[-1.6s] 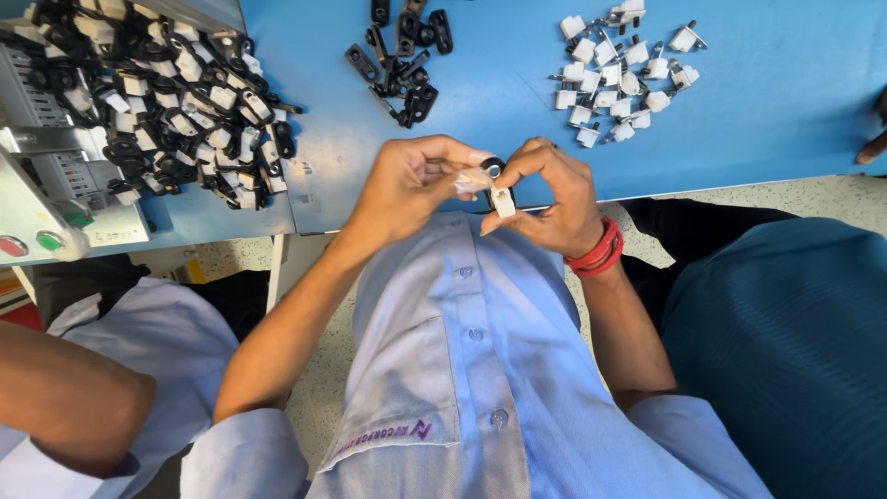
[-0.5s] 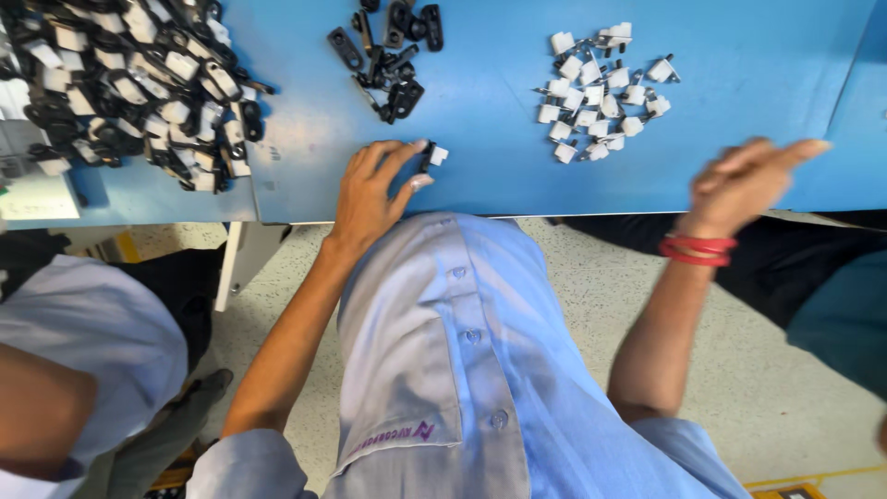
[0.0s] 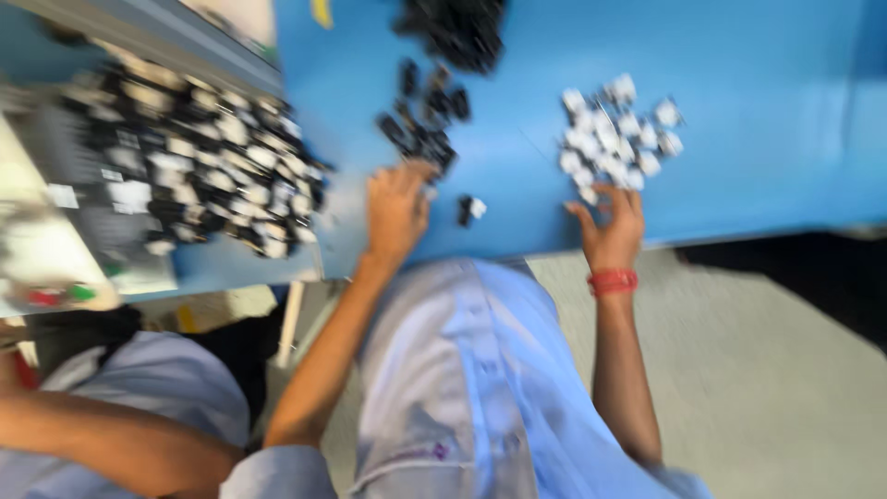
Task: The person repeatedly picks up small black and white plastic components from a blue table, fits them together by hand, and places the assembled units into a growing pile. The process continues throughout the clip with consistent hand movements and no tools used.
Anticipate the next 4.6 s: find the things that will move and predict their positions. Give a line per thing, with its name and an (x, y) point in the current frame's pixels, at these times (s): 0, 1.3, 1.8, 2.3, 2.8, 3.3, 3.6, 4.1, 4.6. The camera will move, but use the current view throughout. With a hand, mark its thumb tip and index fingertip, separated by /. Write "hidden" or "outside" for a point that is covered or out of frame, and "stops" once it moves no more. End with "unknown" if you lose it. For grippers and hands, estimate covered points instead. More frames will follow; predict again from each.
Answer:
black oblong plastic part: hidden (463, 290) (473, 210) (509, 230) (508, 228) (490, 226) (502, 238) (511, 242) (446, 246)
white plastic block with pin: (588, 194) (482, 302) (495, 222) (520, 250) (533, 242) (497, 250) (508, 267) (514, 268) (457, 249)
left hand: (429, 197)/(432, 168) (451, 274)/(470, 286) (454, 242)/(457, 223) (494, 240)/(498, 240) (492, 233)/(499, 229) (482, 230)/(485, 222) (477, 236)/(490, 223) (483, 257)/(496, 233) (436, 238)/(439, 236)
right hand: (571, 208)/(594, 194) (492, 301)/(484, 292) (493, 235)/(497, 202) (501, 265)/(535, 233) (508, 245)/(553, 220) (482, 273)/(516, 243) (488, 280)/(511, 247) (493, 286)/(526, 250) (467, 266)/(464, 235)

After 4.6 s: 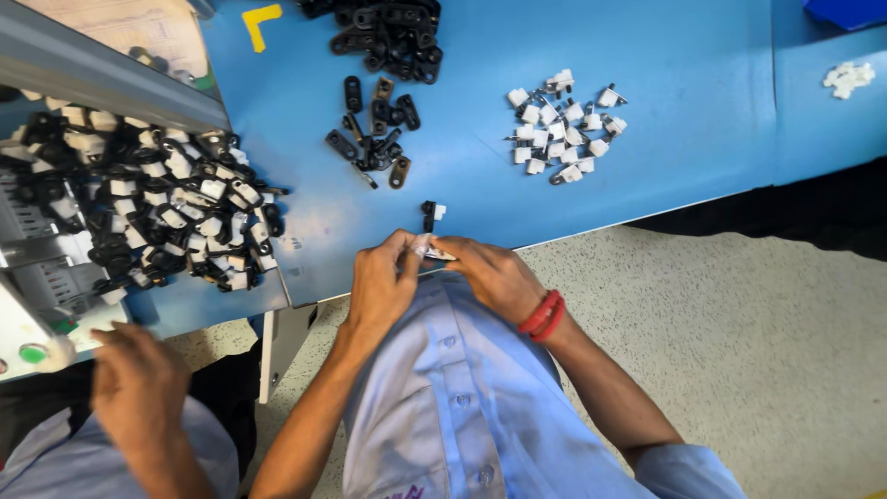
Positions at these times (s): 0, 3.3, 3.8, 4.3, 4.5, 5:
black oblong plastic part: (427, 251) (372, 292) stops
white plastic block with pin: (438, 252) (381, 293) stops
black oblong plastic part: hidden hidden hidden hidden (322, 351) (456, 259)
white plastic block with pin: hidden hidden hidden hidden (745, 295) (477, 267)
left hand: (418, 244)/(421, 241) (40, 305)/(26, 293) (26, 330)/(33, 324) outside/(33, 339) (228, 339)/(244, 287) (460, 286)/(449, 241)

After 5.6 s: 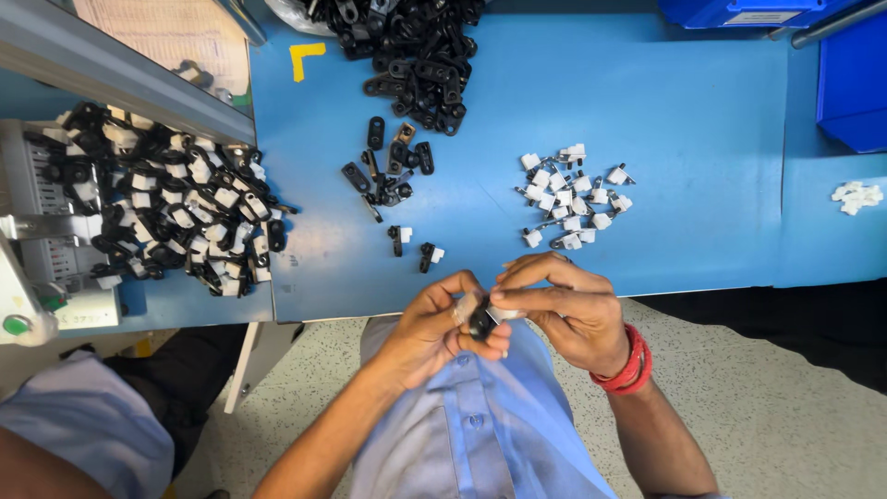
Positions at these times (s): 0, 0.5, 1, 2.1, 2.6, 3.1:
black oblong plastic part: (481, 322) (476, 291) (498, 291) (476, 277) (449, 298) (476, 260)
white plastic block with pin: (509, 310) (494, 291) (510, 305) (481, 304) (455, 311) (482, 288)
left hand: (469, 301)/(478, 304) (469, 303)/(462, 293) (487, 305)/(492, 301) (463, 270)/(470, 272) (450, 274)/(455, 267) (454, 271)/(465, 250)
right hand: (512, 307)/(499, 294) (488, 309)/(496, 276) (498, 314)/(516, 289) (479, 313)/(491, 285) (461, 312)/(463, 291) (487, 292)/(486, 273)

